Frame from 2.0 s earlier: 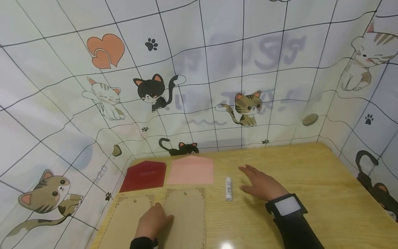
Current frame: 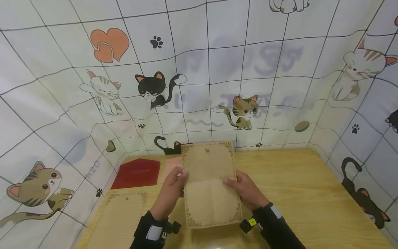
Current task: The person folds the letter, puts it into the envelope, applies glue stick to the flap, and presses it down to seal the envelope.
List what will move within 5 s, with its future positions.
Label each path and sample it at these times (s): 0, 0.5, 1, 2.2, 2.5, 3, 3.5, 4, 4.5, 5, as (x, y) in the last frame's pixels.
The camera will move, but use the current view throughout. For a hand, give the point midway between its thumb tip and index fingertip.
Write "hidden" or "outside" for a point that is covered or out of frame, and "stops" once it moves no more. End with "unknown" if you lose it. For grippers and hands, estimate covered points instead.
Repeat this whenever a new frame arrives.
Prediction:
tan letter paper with ornate border: (210, 182) (216, 178) (214, 175) (214, 192) (211, 199) (211, 199) (210, 193) (208, 187) (208, 190) (219, 205)
left hand: (190, 175) (203, 176) (199, 175) (201, 175) (209, 181) (209, 181) (194, 173) (190, 172) (198, 176) (213, 186)
right hand: (224, 176) (229, 175) (237, 172) (236, 172) (215, 182) (216, 185) (229, 178) (235, 176) (225, 181) (217, 186)

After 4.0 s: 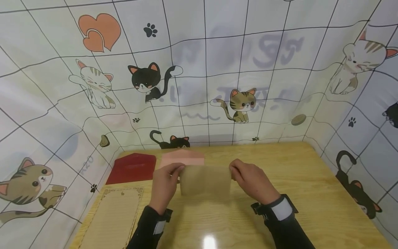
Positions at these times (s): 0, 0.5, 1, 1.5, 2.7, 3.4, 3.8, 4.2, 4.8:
tan letter paper with ornate border: (205, 183) (205, 185) (216, 200) (221, 203) (215, 193) (222, 188) (217, 198) (214, 193) (208, 186)
left hand: (187, 167) (195, 172) (210, 181) (216, 185) (206, 177) (213, 186) (213, 184) (207, 180) (197, 174)
right hand: (232, 171) (222, 177) (215, 181) (216, 186) (226, 177) (224, 176) (216, 186) (222, 185) (228, 181)

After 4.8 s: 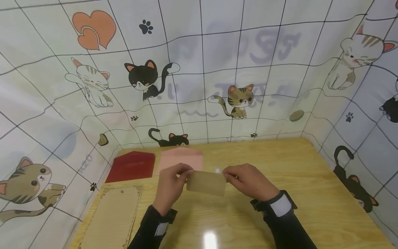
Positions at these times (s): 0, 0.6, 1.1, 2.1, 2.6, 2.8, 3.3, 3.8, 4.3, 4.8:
tan letter paper with ornate border: (206, 183) (213, 186) (212, 201) (213, 198) (210, 188) (210, 182) (212, 181) (212, 176) (215, 172) (219, 169)
pink envelope: (182, 158) (182, 158) (182, 158) (183, 162) (183, 151) (200, 158) (201, 163) (202, 157) (201, 157) (204, 161)
left hand: (195, 171) (193, 167) (174, 170) (169, 169) (167, 152) (178, 154) (186, 163) (196, 168) (201, 170) (205, 173)
right hand: (226, 178) (224, 183) (224, 195) (224, 193) (224, 184) (225, 179) (226, 175) (226, 171) (228, 165) (233, 161)

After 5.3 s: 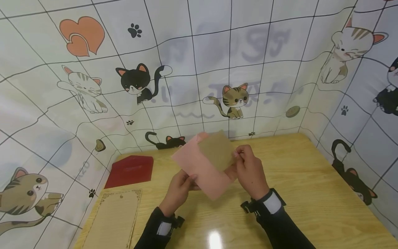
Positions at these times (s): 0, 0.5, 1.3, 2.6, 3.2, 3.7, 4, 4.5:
tan letter paper with ornate border: (218, 151) (224, 144) (212, 151) hidden hidden hidden hidden hidden
pink envelope: (203, 168) (202, 167) (198, 164) (201, 162) (202, 164) (202, 163) (201, 162) (191, 157)
left hand: (200, 173) (199, 173) (195, 171) (196, 170) (197, 172) (198, 172) (198, 172) (190, 167)
right hand: (237, 153) (243, 151) (227, 158) (219, 166) (218, 169) (218, 169) (219, 164) (224, 161)

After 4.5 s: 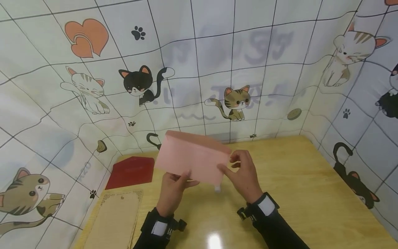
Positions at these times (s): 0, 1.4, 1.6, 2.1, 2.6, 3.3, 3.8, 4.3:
pink envelope: (193, 158) (190, 165) (189, 171) (190, 177) (189, 176) (190, 177) (190, 178) (185, 186)
left hand: (192, 168) (165, 177) (165, 182) (169, 190) (169, 191) (170, 192) (171, 196) (164, 199)
right hand: (225, 162) (217, 170) (216, 173) (215, 179) (216, 182) (214, 179) (215, 180) (211, 190)

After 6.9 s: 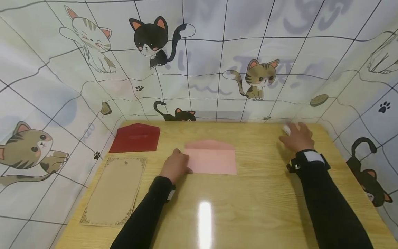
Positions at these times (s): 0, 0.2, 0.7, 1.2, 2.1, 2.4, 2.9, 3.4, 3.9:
white glue stick: (284, 134) (291, 131) (290, 131) (289, 137) (211, 154) (213, 158) (220, 163) (218, 167) (220, 168)
left hand: (191, 170) (191, 169) (192, 168) (193, 162) (220, 156) (220, 160) (221, 164) (223, 170) (221, 168)

